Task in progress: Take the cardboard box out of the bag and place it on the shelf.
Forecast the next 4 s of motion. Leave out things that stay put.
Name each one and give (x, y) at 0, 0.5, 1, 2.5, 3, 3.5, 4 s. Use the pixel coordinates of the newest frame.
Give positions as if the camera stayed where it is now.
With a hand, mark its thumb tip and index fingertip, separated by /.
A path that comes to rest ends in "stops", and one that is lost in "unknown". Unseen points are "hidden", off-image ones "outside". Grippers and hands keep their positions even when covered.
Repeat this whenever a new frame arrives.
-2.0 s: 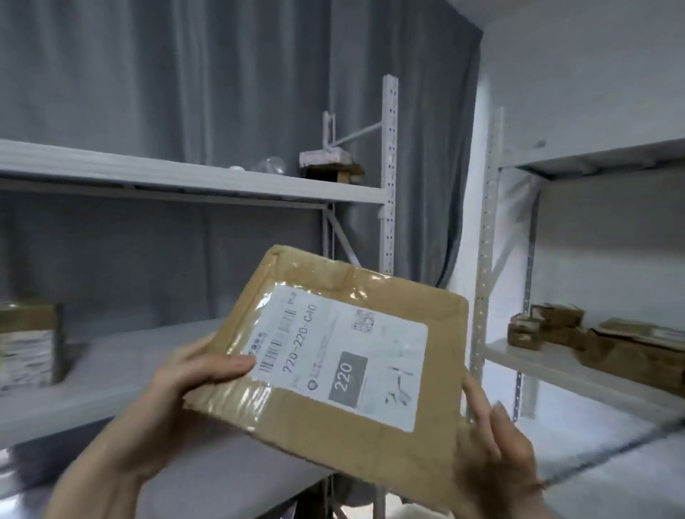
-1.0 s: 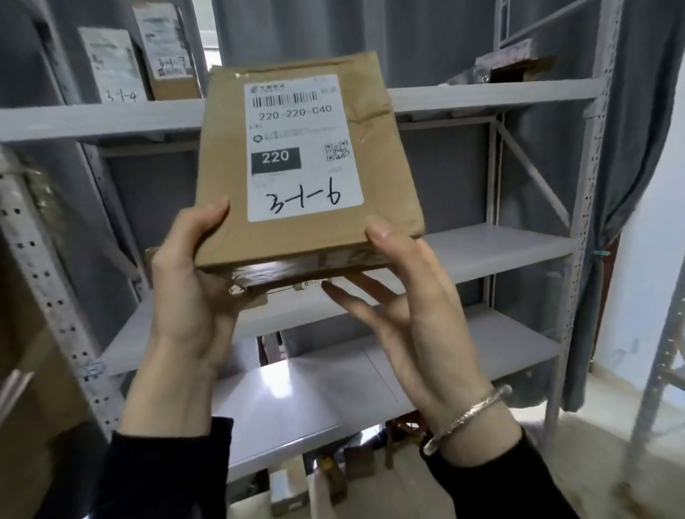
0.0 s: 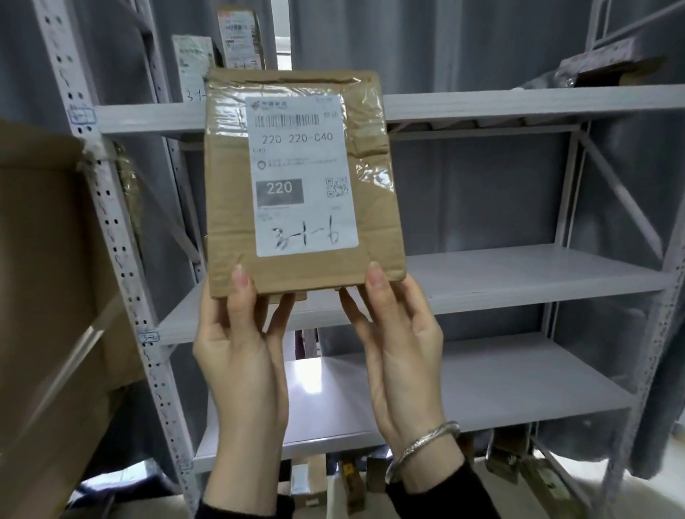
large flat cardboard box marked 3-1-6: (303, 182) (242, 241) (138, 241) (314, 30) (301, 56) (294, 58) hidden
left hand: (237, 269)/(238, 243) (189, 329)/(194, 295) (87, 325)/(113, 295) (302, 72)/(285, 64) (284, 84)/(265, 84) (291, 91)/(262, 72) (460, 159)/(453, 138)
right hand: (370, 272)/(373, 248) (296, 321)/(316, 289) (174, 329)/(233, 285) (339, 68)/(350, 63) (327, 83)/(337, 81) (324, 89)/(337, 71) (493, 161)/(519, 136)

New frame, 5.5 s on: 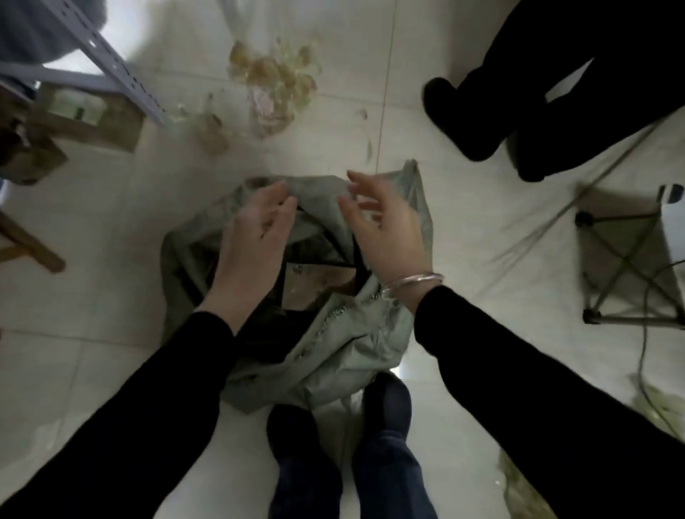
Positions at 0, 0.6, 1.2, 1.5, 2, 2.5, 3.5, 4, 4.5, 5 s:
cartoon-printed cardboard box marked 3-2-2: (319, 287) (322, 286) (281, 222) hidden hidden hidden hidden hidden hidden hidden
left hand: (293, 198)/(290, 181) (308, 279)/(275, 266) (240, 207)/(221, 209) unknown
right hand: (338, 195)/(345, 173) (327, 284)/(355, 263) (302, 204)/(335, 192) unknown

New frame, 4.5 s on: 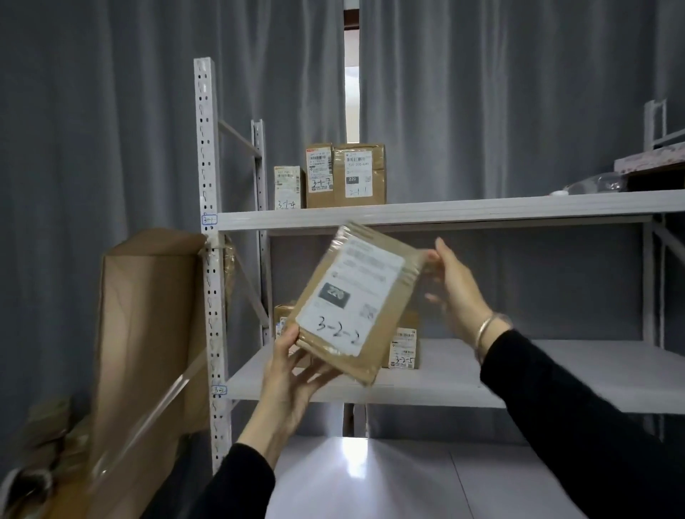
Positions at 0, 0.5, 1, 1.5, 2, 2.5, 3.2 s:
cartoon-printed cardboard box marked 3-2-2: (356, 303) (335, 259) (285, 258) (255, 235) (303, 332) (394, 189) (431, 165)
left hand: (304, 324)/(319, 319) (301, 303)/(304, 293) (255, 307)/(261, 296) (223, 279)/(228, 269) (277, 372)/(278, 364) (375, 228)/(364, 221) (410, 200)/(399, 194)
right hand: (435, 235)/(413, 245) (368, 305)/(375, 278) (318, 295)/(330, 269) (281, 276)/(295, 251) (328, 365)/(333, 344) (422, 221)/(423, 201) (455, 199)/(455, 181)

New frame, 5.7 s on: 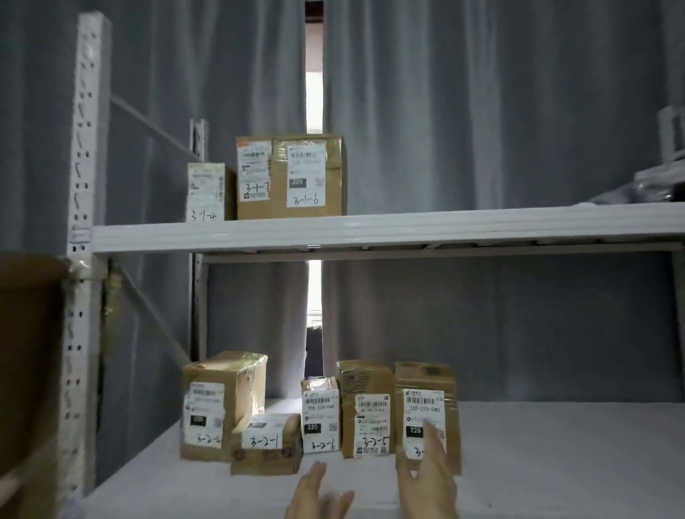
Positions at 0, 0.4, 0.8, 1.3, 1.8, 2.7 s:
left hand: (363, 482)/(318, 444) outside unknown
right hand: (395, 448)/(431, 418) outside unknown

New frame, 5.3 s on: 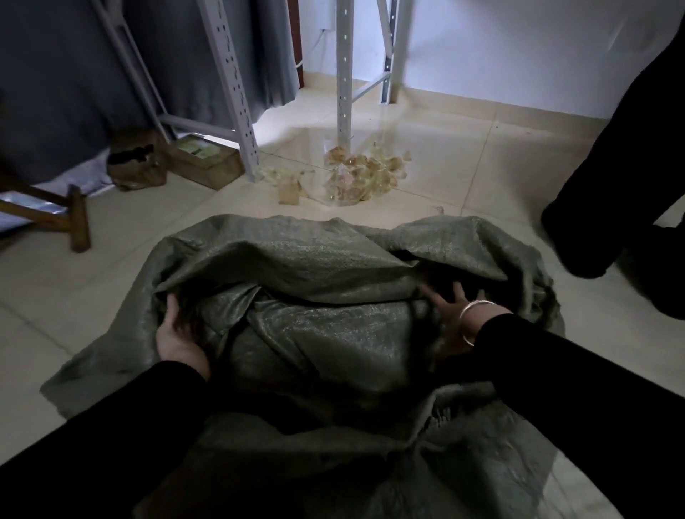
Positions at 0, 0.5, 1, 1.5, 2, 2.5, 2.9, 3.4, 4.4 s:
small cardboard box marked 3-1-3: hidden hidden hidden hidden (252, 386) (264, 347) (285, 321) (342, 319) (359, 269)
green woven sack: (321, 358) (323, 365) (324, 371) (350, 368) (356, 372) stops

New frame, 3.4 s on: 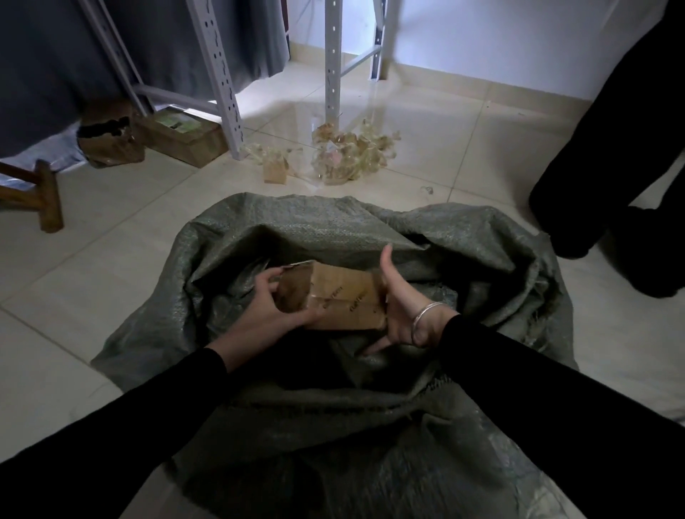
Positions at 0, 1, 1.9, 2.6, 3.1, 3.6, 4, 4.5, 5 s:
small cardboard box marked 3-1-3: (332, 297) (349, 246) outside hidden hidden hidden hidden hidden hidden
left hand: (319, 305)/(284, 268) (330, 262)/(336, 262) outside unknown
right hand: (387, 243)/(346, 281) (376, 216)/(384, 224) outside unknown

